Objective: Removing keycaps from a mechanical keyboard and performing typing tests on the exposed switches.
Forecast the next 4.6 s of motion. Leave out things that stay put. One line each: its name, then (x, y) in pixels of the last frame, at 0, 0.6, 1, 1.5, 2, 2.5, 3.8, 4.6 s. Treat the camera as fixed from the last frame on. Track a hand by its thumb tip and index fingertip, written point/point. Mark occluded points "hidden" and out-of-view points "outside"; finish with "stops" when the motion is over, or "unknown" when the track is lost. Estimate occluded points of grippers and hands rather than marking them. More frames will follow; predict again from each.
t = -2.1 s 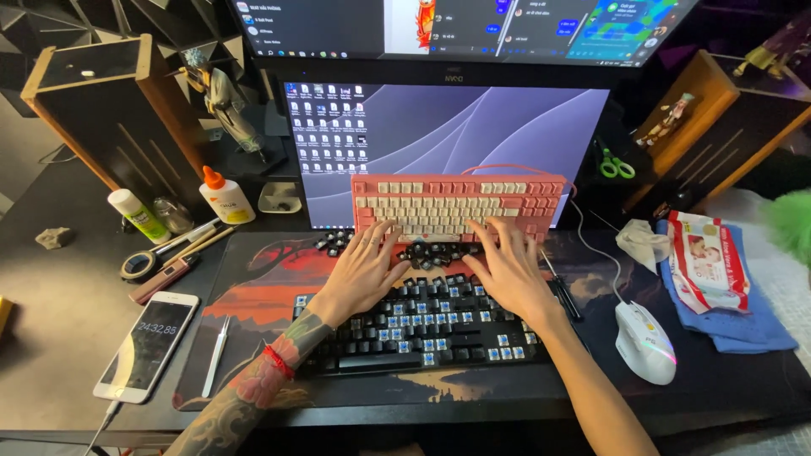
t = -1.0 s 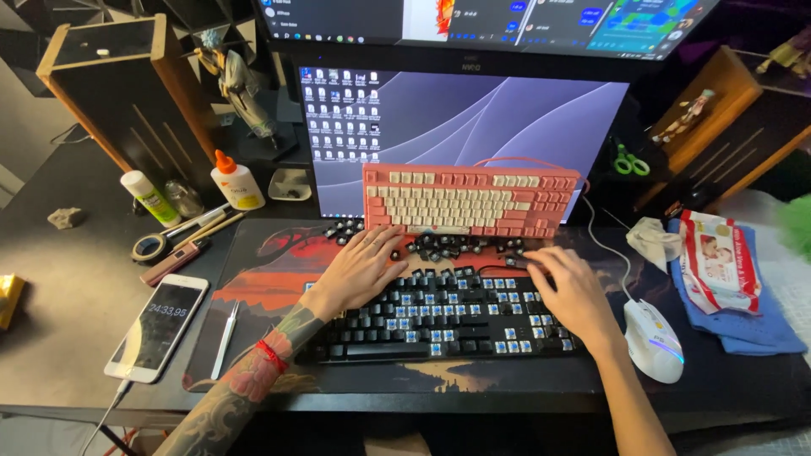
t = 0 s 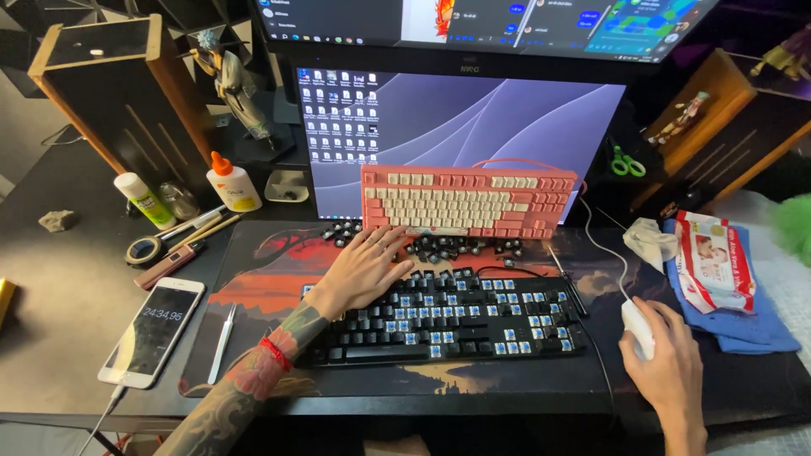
white wired mouse: (640, 329) (651, 342) stops
left hand: (412, 267)/(412, 232) (419, 262)/(410, 236) (416, 260)/(407, 233) (420, 258)/(410, 232) (411, 257)/(398, 227) (412, 254)/(398, 223) (423, 249)/(411, 220) (425, 251)/(412, 218)
right hand: (628, 337)/(633, 301) (496, 287)/(489, 258) (452, 248)/(451, 210) (458, 246)/(454, 234) (456, 249)/(446, 227) (458, 249)/(450, 236) (485, 249)/(479, 225) (481, 247)/(477, 221)

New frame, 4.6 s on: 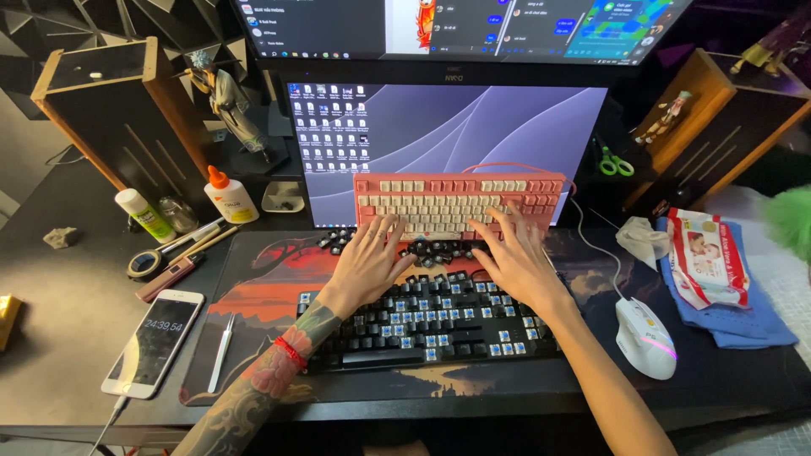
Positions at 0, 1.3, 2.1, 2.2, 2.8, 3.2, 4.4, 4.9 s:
left hand: (418, 256)/(405, 224) (430, 250)/(413, 209) (431, 249)/(425, 212) (429, 251)/(421, 214) (426, 255)/(408, 221) (421, 258)/(401, 224) (427, 256)/(402, 220) (429, 259)/(404, 213)
right hand: (474, 250)/(469, 225) (444, 246)/(438, 227) (439, 249)/(441, 234) (439, 250)/(440, 230) (433, 250)/(438, 239) (426, 255)/(429, 240) (441, 258)/(439, 240) (456, 261)/(449, 236)

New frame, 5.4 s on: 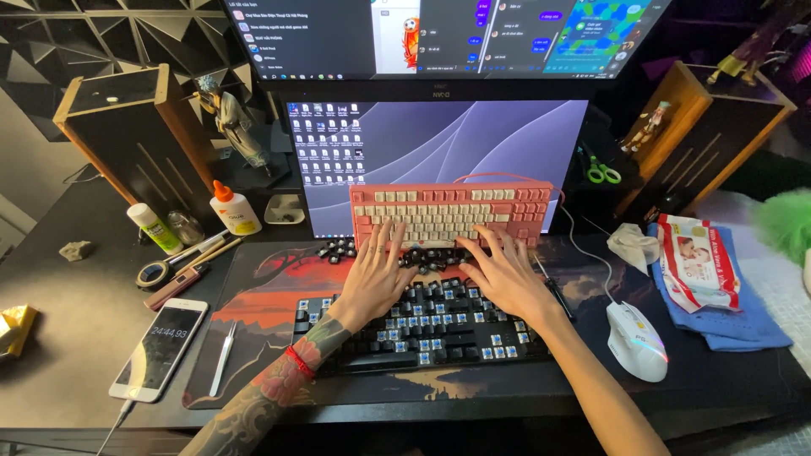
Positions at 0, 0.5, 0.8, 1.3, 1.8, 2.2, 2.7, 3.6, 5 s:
right hand: (461, 265)/(459, 242) (463, 268)/(461, 246) (444, 268)/(442, 248) (425, 257)/(422, 232) (426, 258)/(430, 248) (441, 266)/(441, 252) (446, 265)/(441, 246) (436, 267)/(434, 250) (466, 263)/(464, 243)

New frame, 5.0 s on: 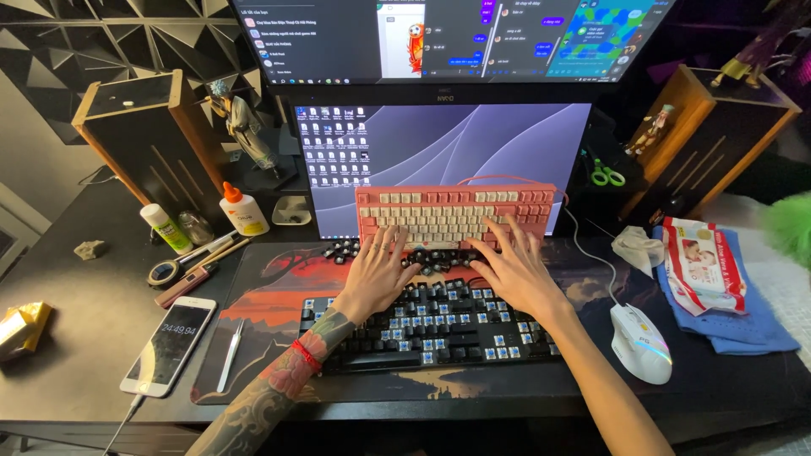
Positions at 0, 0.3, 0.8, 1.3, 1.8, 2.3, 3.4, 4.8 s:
white wired mouse: (640, 343) (640, 343) (640, 343) (640, 343) (629, 332) (627, 327) (624, 334) (625, 326)
left hand: (422, 266)/(405, 232) (422, 266)/(406, 233) (419, 272)/(406, 238) (382, 294)/(378, 265) (376, 326)/(374, 292) stops
right hand: (471, 262)/(469, 243) (472, 260)/(468, 242) (474, 261)/(474, 246) (574, 301)/(573, 270) (619, 342)/(618, 311) (615, 337)/(617, 308) (616, 344)/(613, 315) (615, 336)/(619, 307)

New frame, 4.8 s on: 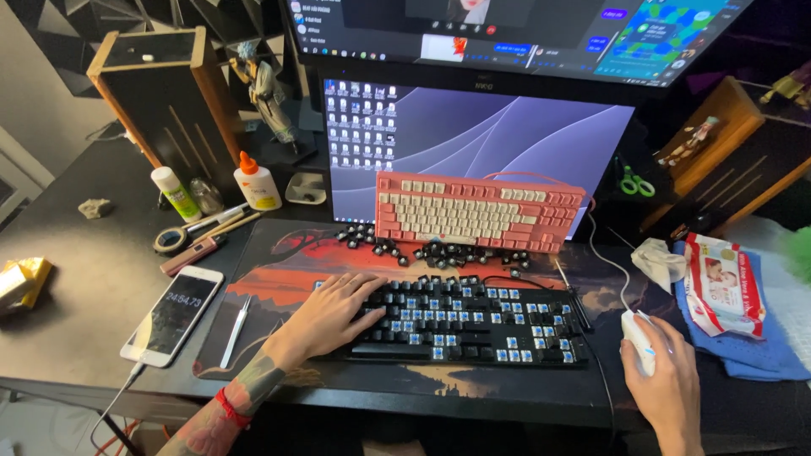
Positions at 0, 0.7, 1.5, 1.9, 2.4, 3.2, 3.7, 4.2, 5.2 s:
black keycap: hidden (431, 259) (423, 273) (434, 268) (436, 295) (438, 301) hidden hidden hidden
black keycap: hidden hidden hidden hidden hidden hidden (419, 270) (405, 272) (398, 294)
left hand: (383, 313)/(386, 278) (380, 305)/(384, 279) (374, 303)/(378, 283) (367, 293)/(374, 281) (367, 295)/(375, 282) (369, 297)/(374, 283) (375, 297)/(378, 274) (370, 292)/(380, 275) (384, 297)/(389, 291)
right hand: (626, 348)/(634, 320) (432, 266)/(430, 253) (428, 286)/(425, 268) (435, 282)/(430, 261) (438, 306)/(433, 297) (438, 307)/(440, 308) (428, 272)/(426, 273) (409, 286)/(409, 273) (403, 301)/(399, 288)

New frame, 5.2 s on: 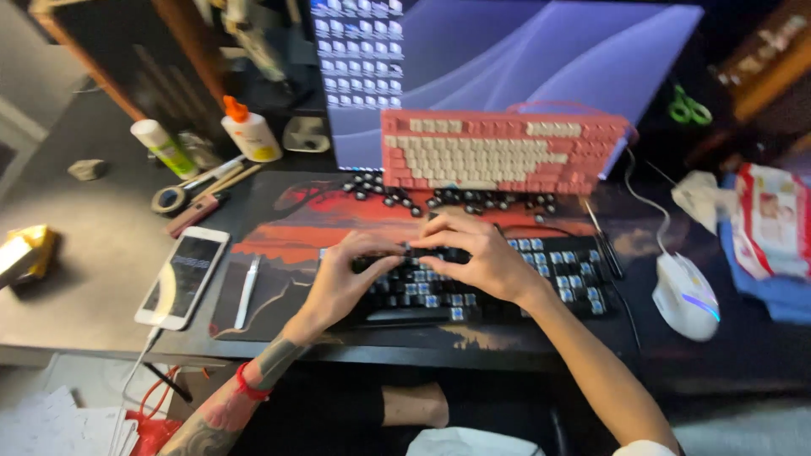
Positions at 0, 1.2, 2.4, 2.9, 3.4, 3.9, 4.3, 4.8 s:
black keycap: (413, 252) (457, 298) hidden hidden hidden hidden hidden hidden
black keycap: hidden (435, 216) (435, 216) (440, 220) (438, 217) (429, 216) (428, 243) (458, 200)
left hand: (399, 256)/(404, 249) (437, 316)/(452, 297) (436, 327)/(452, 295) (437, 327)/(452, 296) (438, 327)/(454, 294) (437, 326)/(453, 293) (422, 275)/(417, 271) (441, 222)/(448, 187)
right hand: (419, 260)/(414, 246) (463, 314)/(464, 306) (448, 237)/(456, 226) (448, 222)/(452, 216) (432, 230)/(443, 213) (435, 216)/(438, 222) (429, 241)/(420, 240) (457, 199)/(449, 193)

